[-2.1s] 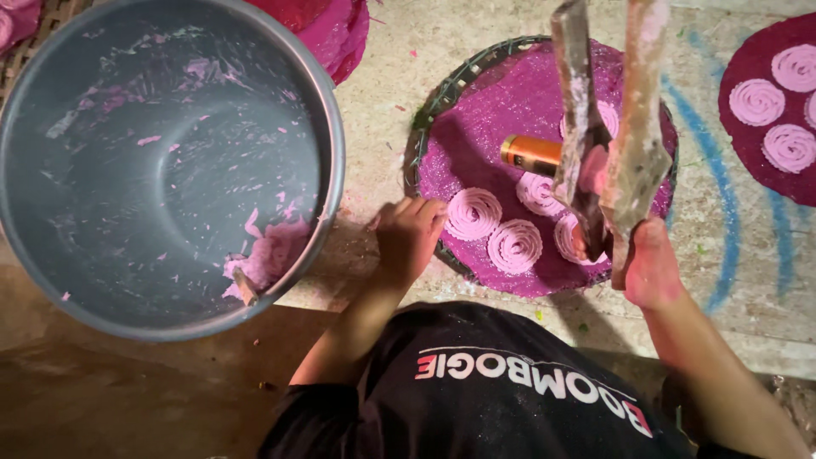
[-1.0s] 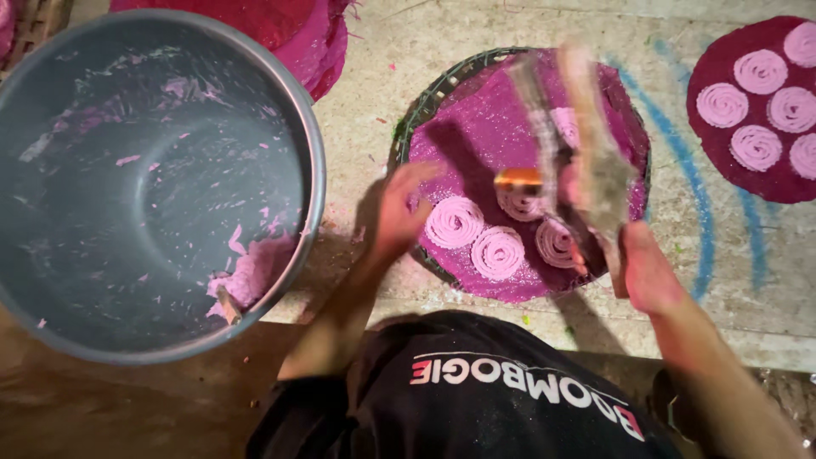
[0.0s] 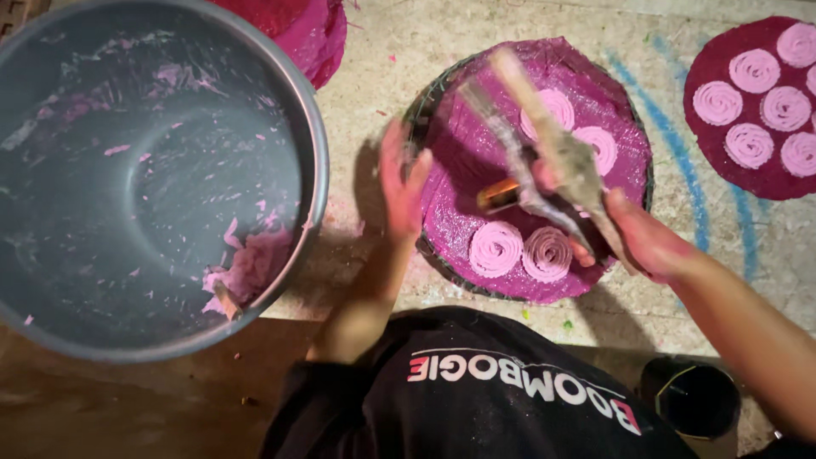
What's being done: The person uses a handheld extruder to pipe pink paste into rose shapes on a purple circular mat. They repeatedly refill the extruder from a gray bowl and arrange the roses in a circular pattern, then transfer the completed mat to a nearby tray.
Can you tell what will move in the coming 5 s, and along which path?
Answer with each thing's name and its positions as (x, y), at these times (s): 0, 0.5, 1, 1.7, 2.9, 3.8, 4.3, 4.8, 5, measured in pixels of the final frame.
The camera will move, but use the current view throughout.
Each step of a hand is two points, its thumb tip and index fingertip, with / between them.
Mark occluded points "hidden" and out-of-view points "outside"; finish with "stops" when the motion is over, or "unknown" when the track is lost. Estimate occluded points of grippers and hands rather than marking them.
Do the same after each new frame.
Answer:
wooden paste extruder with copper nozzle: (556, 172) (490, 172) (497, 177) (498, 189) (519, 147) (542, 165) (499, 129) (527, 106) (550, 120)
left hand: (426, 156)/(398, 123) (375, 102)/(405, 112) (368, 106)/(400, 119) (363, 113)/(400, 125) (397, 64)/(429, 77) (418, 84)/(449, 100) (411, 74)/(452, 69) (449, 168)/(447, 147) (440, 185)/(443, 158)
right hand: (614, 183)/(568, 235) (536, 182)/(541, 215) (544, 192)/(547, 222) (551, 202)/(559, 241) (565, 159)/(570, 186) (597, 179)/(597, 207) (547, 149)/(551, 174) (566, 132)/(566, 162) (593, 157)/(574, 188)

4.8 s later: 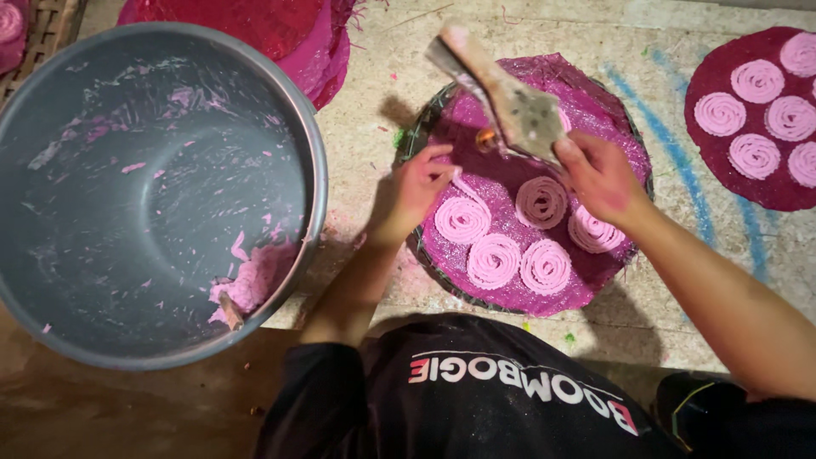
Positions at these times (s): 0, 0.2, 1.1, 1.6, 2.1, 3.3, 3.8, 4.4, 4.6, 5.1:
wooden paste extruder with copper nozzle: (520, 117) (542, 130) (627, 178) (645, 182) (501, 366) outside outside outside outside outside
wooden-handled spatula: (231, 311) (231, 311) (231, 311) (231, 311) (231, 311) (231, 311) (216, 217) (205, 272) (186, 274) (214, 226)
left hand: (448, 178)/(445, 158) (438, 196)/(440, 169) (420, 224)/(433, 202) (427, 232)/(432, 201) (516, 369)/(538, 337) outside outside outside (8, 273)/outside (11, 267)/outside
right hand: (558, 142)/(560, 171) (585, 165)/(570, 196) (668, 225)/(610, 218) (686, 233)/(620, 229) (585, 405)/(592, 345) outside (219, 225)/(227, 224) (207, 284)/(200, 287) (169, 275)/(172, 274) (211, 217)/(235, 217)

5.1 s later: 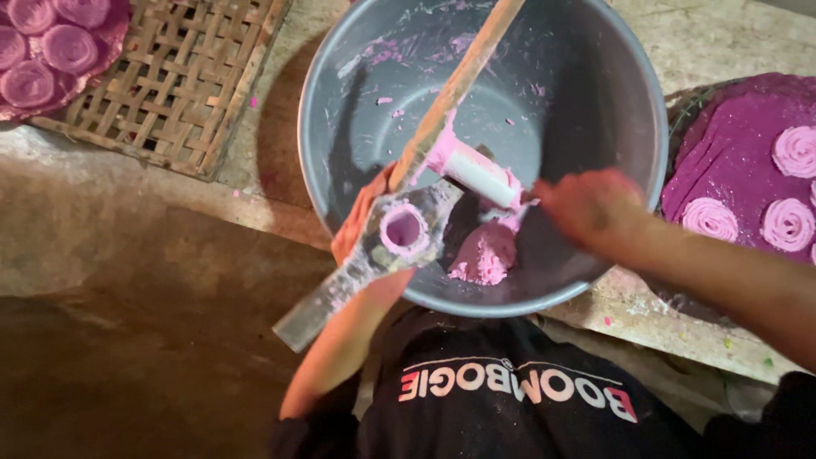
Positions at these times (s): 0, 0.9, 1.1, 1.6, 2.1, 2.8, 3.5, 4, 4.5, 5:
wooden paste extruder with copper nozzle: (414, 198) (435, 143) (465, 164) (408, 123) (422, 92) (462, 93) outside outside outside outside
round basket tray with purple mat: (752, 185) (752, 185) (752, 185) (752, 185) (752, 185) (752, 185) (752, 185) (752, 185) (717, 225) (733, 208)
wooden-handled spatula: (520, 207) (567, 189) (568, 179) (565, 143) (511, 159) (501, 265) stops
left hand: (422, 208)/(389, 163) (431, 162)/(441, 158) (444, 146)/(465, 129) (398, 99)/(420, 99) (429, 129)/(414, 53) (458, 155)/(461, 136) (757, 363)/(733, 341) outside (670, 161)/(646, 141) (650, 232)/(639, 212)
right hand: (554, 200)/(556, 204) (676, 245)/(625, 199) (690, 212)/(633, 172) (644, 197)/(614, 130) (556, 222)/(543, 181) (546, 246)/(525, 208) outside outside outside outside

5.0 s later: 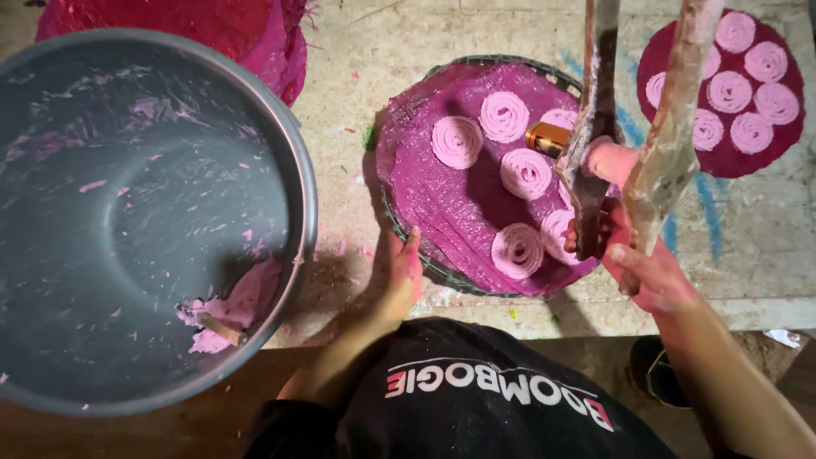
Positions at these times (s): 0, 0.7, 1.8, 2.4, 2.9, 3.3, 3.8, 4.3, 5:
wooden paste extruder with copper nozzle: (621, 163) (639, 168) (527, 157) (519, 158) (549, 160) (595, 141) (646, 159) (540, 200) (504, 146)
round basket tray with purple mat: (495, 176) (489, 160) (483, 153) stops
left hand: (418, 227)/(410, 207) (408, 211)/(415, 201) (432, 73)/(450, 67) (416, 66)/(437, 68) (477, 137)/(487, 133) (487, 208)/(499, 174) (257, 281)/(259, 254) (430, 116)/(479, 86) (404, 71)/(424, 68)
right hand: (619, 253)/(593, 200) (626, 256)/(602, 216) (581, 179)/(562, 229) (570, 177)/(556, 232) (612, 181)/(579, 227) (647, 180)/(589, 190) (712, 194)/(618, 195) (603, 205)/(561, 248) (552, 159)/(543, 195)

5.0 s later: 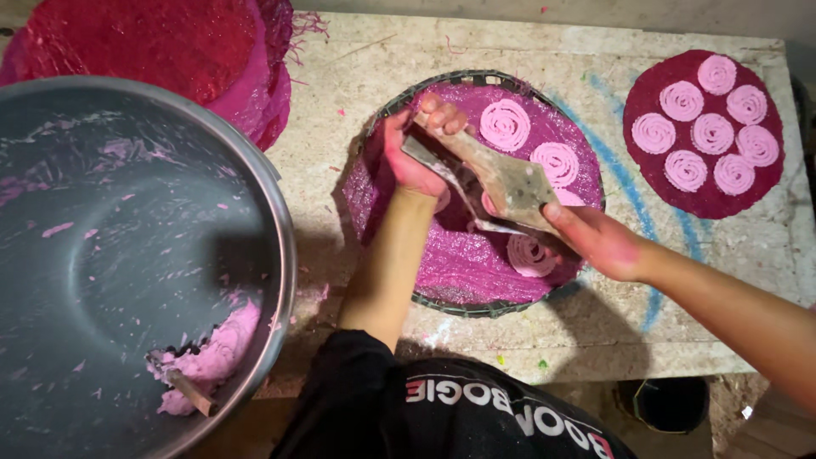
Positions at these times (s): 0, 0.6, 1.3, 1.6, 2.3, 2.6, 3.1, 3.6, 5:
wooden paste extruder with copper nozzle: (504, 191) (503, 184) (503, 178) (513, 215) (499, 184) (515, 217) (575, 192) (631, 199) (532, 146)
left hand: (403, 115)/(424, 113) (391, 97)/(418, 98) (386, 93)/(418, 91) (396, 126)/(429, 123) (386, 94)/(419, 95) (405, 128)/(436, 128) (459, 86)/(496, 86) (521, 85)/(559, 83) (452, 187)/(447, 163)
right hand: (552, 207)/(542, 237) (553, 204)/(536, 220) (551, 198)/(543, 235) (565, 226)/(565, 291) (545, 202)/(538, 241) (570, 228)/(572, 290) (630, 213)/(624, 266) (688, 223)/(667, 271) (574, 185)/(550, 202)

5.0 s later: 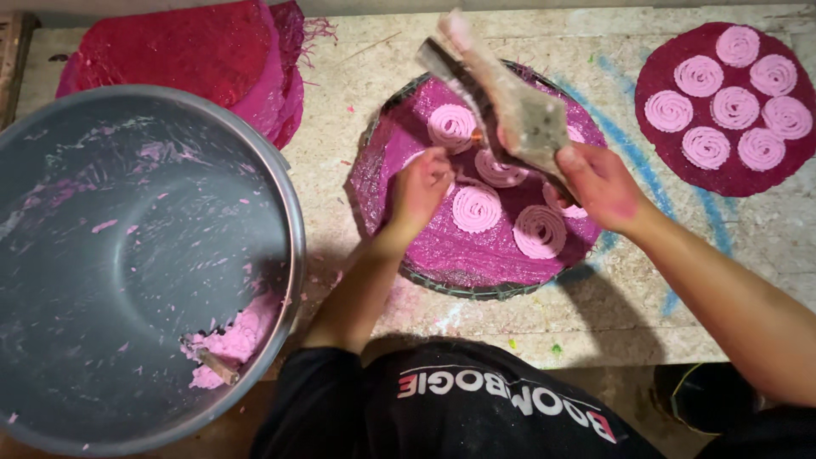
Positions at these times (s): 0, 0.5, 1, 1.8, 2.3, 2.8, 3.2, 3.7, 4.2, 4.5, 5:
wooden paste extruder with copper nozzle: (520, 121) (595, 190) (700, 223) (738, 202) (538, 219) (513, 207) (531, 217) (511, 229) (553, 214) (559, 214) (632, 204)
round basket tray with purple mat: (478, 181) (478, 181) (478, 181) (502, 162) (508, 174) stops
left hand: (452, 173)/(445, 150) (446, 211)/(448, 205) (453, 238)/(466, 222) (426, 236)/(394, 224) (404, 152)/(444, 158) (394, 153)/(419, 165) (405, 160)/(434, 173) (383, 164)/(416, 178) (415, 147)/(485, 147) (474, 202)/(496, 206) (494, 263)/(500, 240)
right hand: (564, 153)/(545, 175) (629, 218)/(580, 227) (751, 277)/(678, 230) (790, 254)/(699, 243) (583, 216)/(574, 261) (551, 212)/(566, 243) (578, 218)/(590, 252) (558, 233)/(565, 274) (610, 231)/(614, 273) (609, 233)/(605, 275) (686, 237)/(622, 250)

